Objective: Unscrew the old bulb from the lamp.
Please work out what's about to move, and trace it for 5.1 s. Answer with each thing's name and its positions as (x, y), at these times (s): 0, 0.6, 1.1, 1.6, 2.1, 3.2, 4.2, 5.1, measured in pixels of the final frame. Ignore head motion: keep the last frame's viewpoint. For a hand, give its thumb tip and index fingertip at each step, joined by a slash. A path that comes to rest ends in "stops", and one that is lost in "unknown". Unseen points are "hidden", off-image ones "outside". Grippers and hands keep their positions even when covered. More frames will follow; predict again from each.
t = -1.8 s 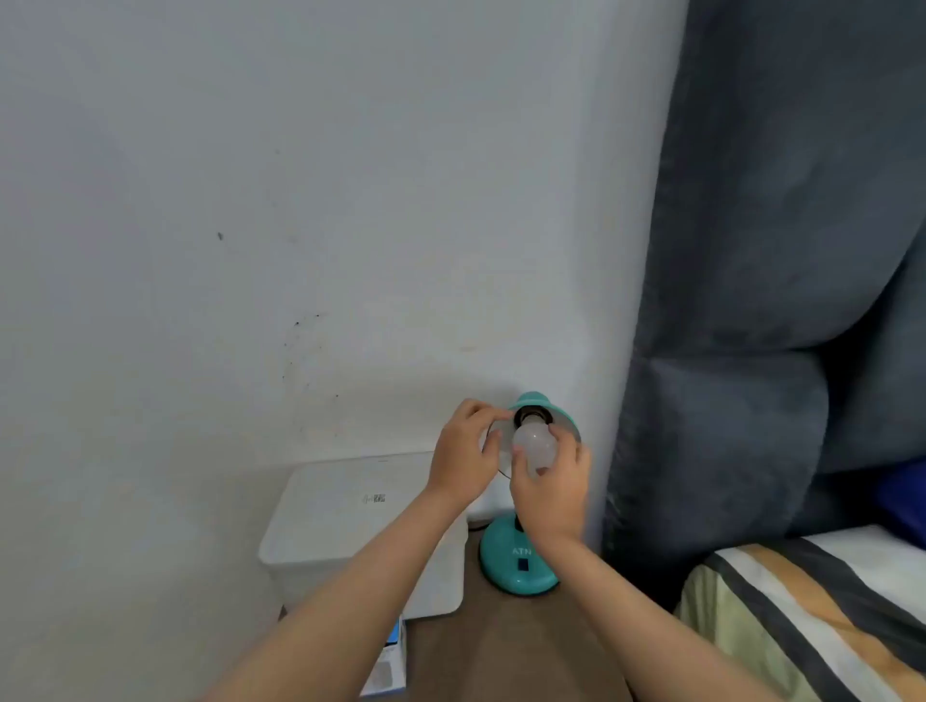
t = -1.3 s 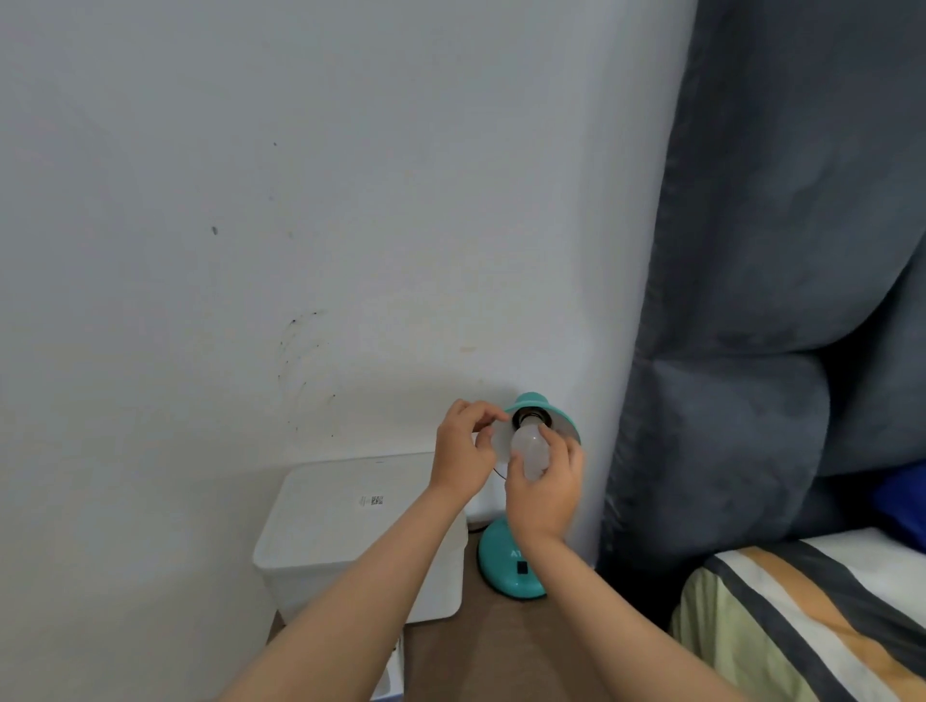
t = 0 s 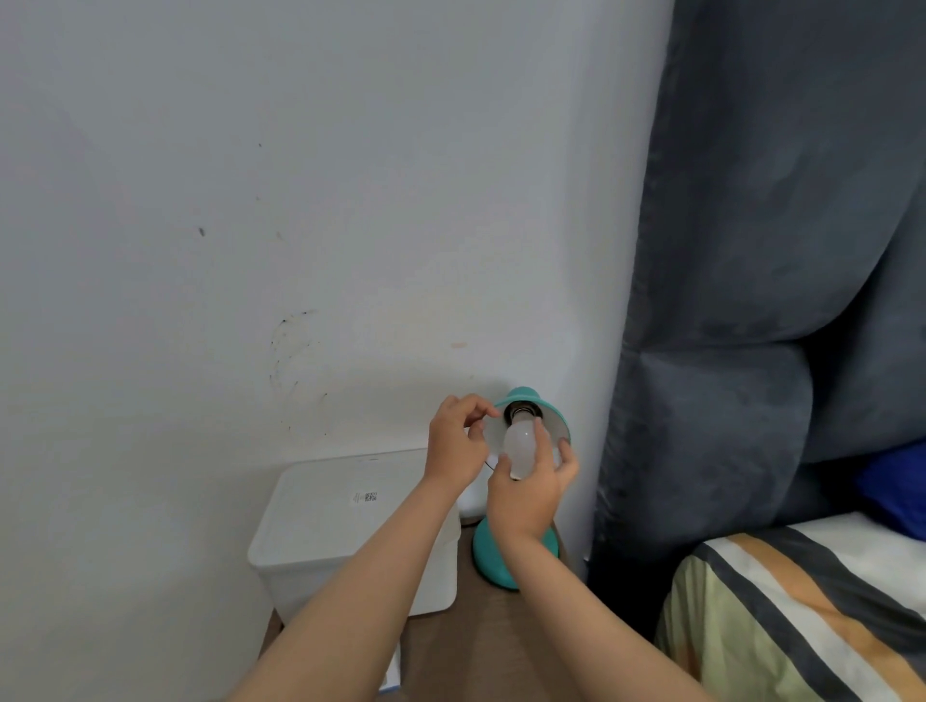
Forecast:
white light bulb: (522, 443) (531, 443) (530, 445) (527, 445) (525, 446) (528, 450) (527, 461) outside
left hand: (469, 425)/(493, 418) (471, 426)/(495, 419) (470, 426)/(494, 419) (470, 428)/(494, 420) (469, 427)/(493, 420) (468, 428)/(492, 421) (468, 430)/(494, 421) (389, 611)/(356, 574)
right hand: (505, 455)/(536, 422) (509, 439)/(559, 430) (507, 439)/(558, 428) (506, 442)/(546, 427) (507, 448)/(541, 429) (501, 459)/(531, 423) (503, 454)/(536, 439) (445, 601)/(480, 577)

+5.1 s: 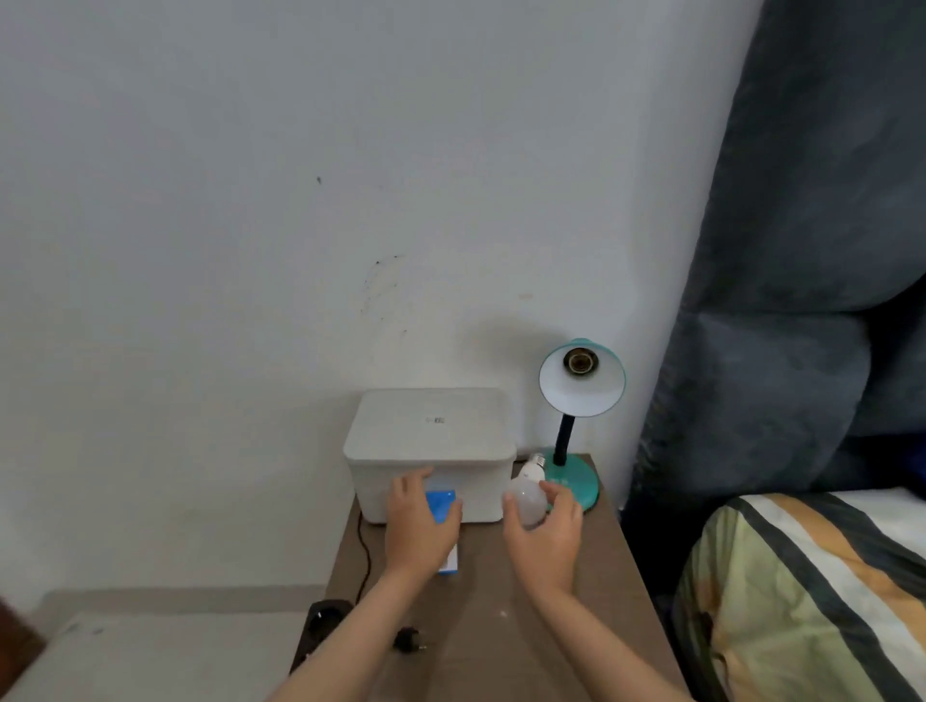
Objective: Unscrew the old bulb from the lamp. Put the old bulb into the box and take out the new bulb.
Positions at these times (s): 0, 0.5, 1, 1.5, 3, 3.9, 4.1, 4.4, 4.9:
white light bulb: (527, 496) (481, 545) (498, 550) stops
white light bulb: hidden hidden hidden (426, 522) (487, 505) (491, 586) (473, 552) (509, 514) (608, 404)
blue and white bulb carton: (443, 527) (428, 521) (428, 521) (426, 534) (437, 544) (433, 546) (433, 544) (440, 544) (461, 558)
left hand: (459, 502)/(432, 472) (451, 530)/(426, 507) (449, 532)/(418, 507) (444, 543)/(414, 498) (439, 567)/(413, 502) (436, 557)/(426, 515) (440, 554)/(424, 508) (450, 517)/(436, 473) (537, 398)/(535, 368)
right hand: (507, 497)/(537, 484) (471, 544)/(492, 538) (460, 526)/(469, 505) (449, 535)/(449, 495) (508, 472)/(482, 475) (446, 532)/(450, 522) (444, 532)/(453, 518) (506, 509)/(514, 487) (588, 421)/(621, 388)

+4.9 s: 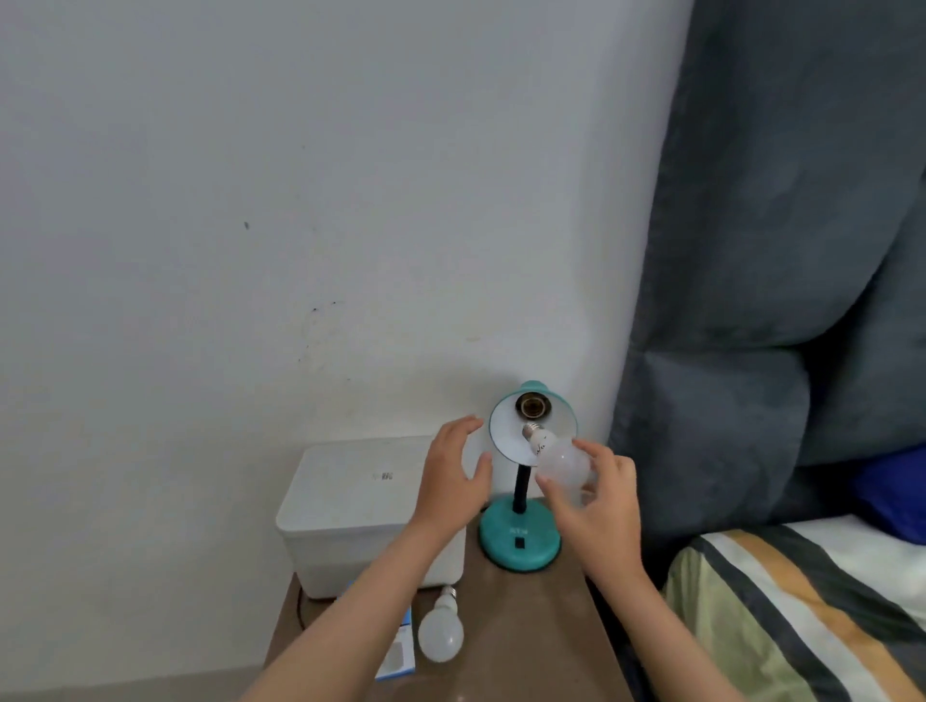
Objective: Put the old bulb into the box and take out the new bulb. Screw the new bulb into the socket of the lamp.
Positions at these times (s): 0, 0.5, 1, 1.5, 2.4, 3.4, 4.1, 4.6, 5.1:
white light bulb: (558, 459) (537, 432) stops
left hand: (485, 452)/(482, 419) (494, 415)/(510, 394) (489, 413)/(507, 393) (489, 414)/(506, 395) stops
right hand: (539, 478)/(570, 441) (521, 446)/(547, 414) (517, 445)/(537, 418) (517, 431)/(549, 419) (515, 437)/(543, 417) (518, 437)/(547, 426) (513, 437)/(547, 424) (515, 441)/(542, 419) (517, 437)/(550, 434)

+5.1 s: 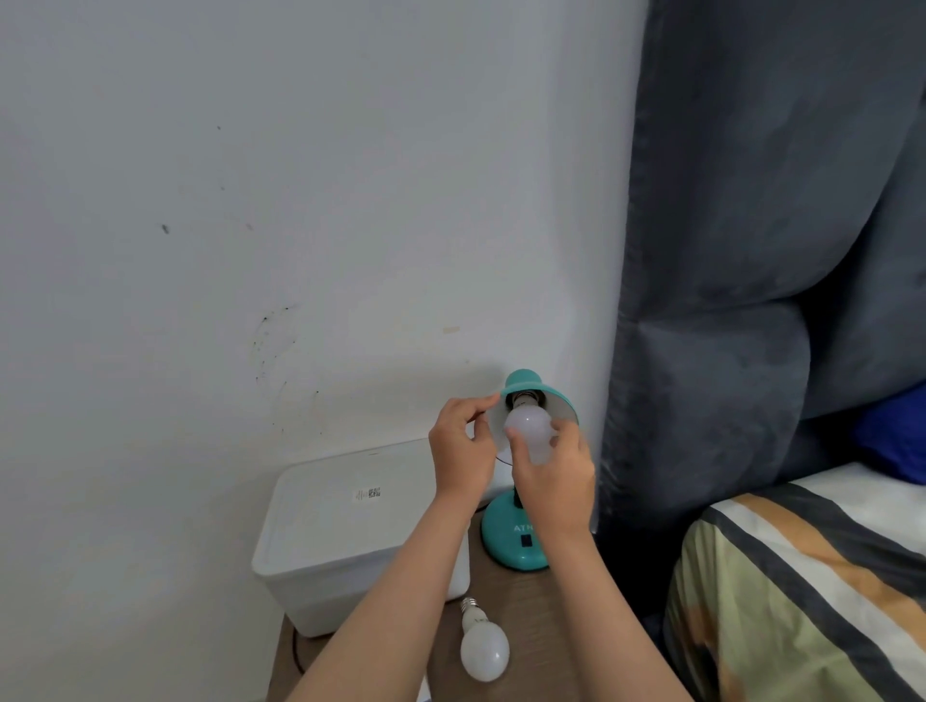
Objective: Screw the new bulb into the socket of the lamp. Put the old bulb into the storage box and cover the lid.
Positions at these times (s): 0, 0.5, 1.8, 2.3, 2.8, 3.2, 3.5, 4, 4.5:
white storage box lid: (360, 502) (360, 502) (360, 502) (360, 502) (365, 500) (365, 500) (363, 496) (350, 482) outside
left hand: (479, 419)/(497, 397) (479, 418)/(498, 397) (480, 417)/(497, 394) (423, 491)/(407, 456) (324, 517)/(276, 512) (319, 522)/(280, 513) (316, 523)/(280, 508) (300, 516)/(260, 495) outside
right hand: (512, 435)/(547, 426) (512, 443)/(546, 417) (517, 437)/(548, 412) (470, 490)/(473, 479) (417, 488)/(446, 467) (422, 492)/(448, 464) (421, 495)/(441, 466) (417, 487)/(435, 452) outside/(593, 653)

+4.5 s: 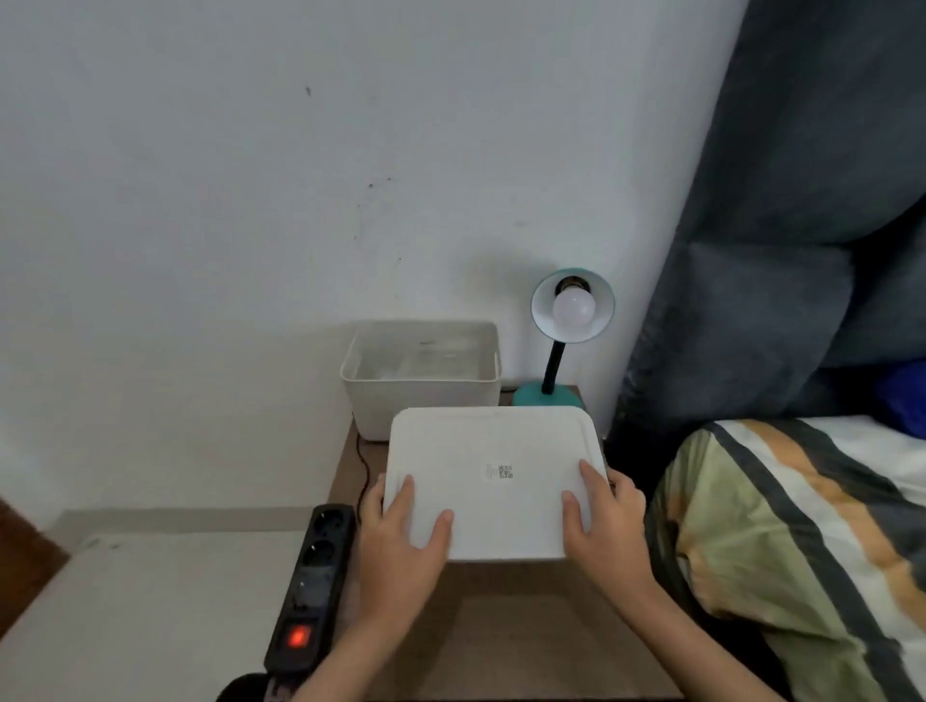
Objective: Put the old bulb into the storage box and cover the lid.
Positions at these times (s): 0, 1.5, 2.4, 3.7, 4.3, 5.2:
white light bulb: hidden (485, 467) (445, 339) (453, 346) (453, 346) hidden
white storage box lid: (496, 481) (531, 571) (531, 571) (534, 607) (513, 511) (421, 346)
left hand: (448, 513)/(409, 477) (400, 374)/(348, 360) (405, 369)/(342, 361) (477, 594)/(438, 575) (452, 518)/(422, 491) (383, 348)/(363, 362)
right hand: (567, 498)/(585, 467) (468, 482)/(484, 456) (444, 344)/(457, 327) (580, 592)/(607, 558) (566, 517)/(585, 486) (461, 350)/(472, 342)

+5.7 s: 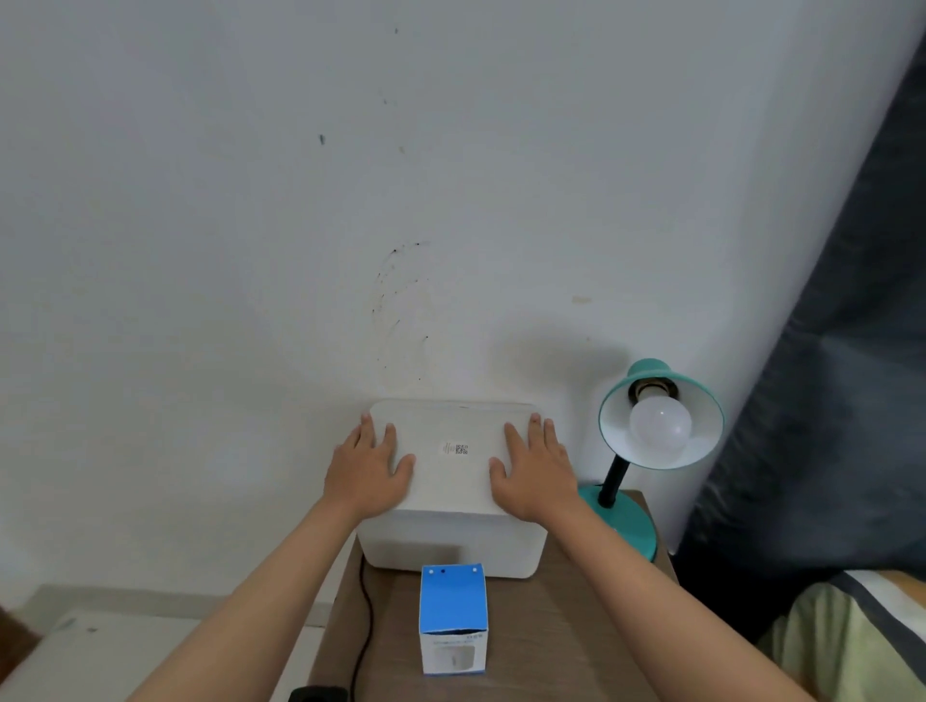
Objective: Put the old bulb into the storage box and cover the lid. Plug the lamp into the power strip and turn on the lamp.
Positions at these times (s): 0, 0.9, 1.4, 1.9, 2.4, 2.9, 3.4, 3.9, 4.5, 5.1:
left hand: (411, 452)/(389, 420) (401, 444)/(378, 424) outside outside outside outside outside outside (614, 656)/(575, 591) (616, 654)/(579, 589)
right hand: (496, 456)/(513, 419) (485, 458)/(499, 460) outside outside outside outside outside outside (616, 569)/(620, 548) (603, 555)/(609, 543)

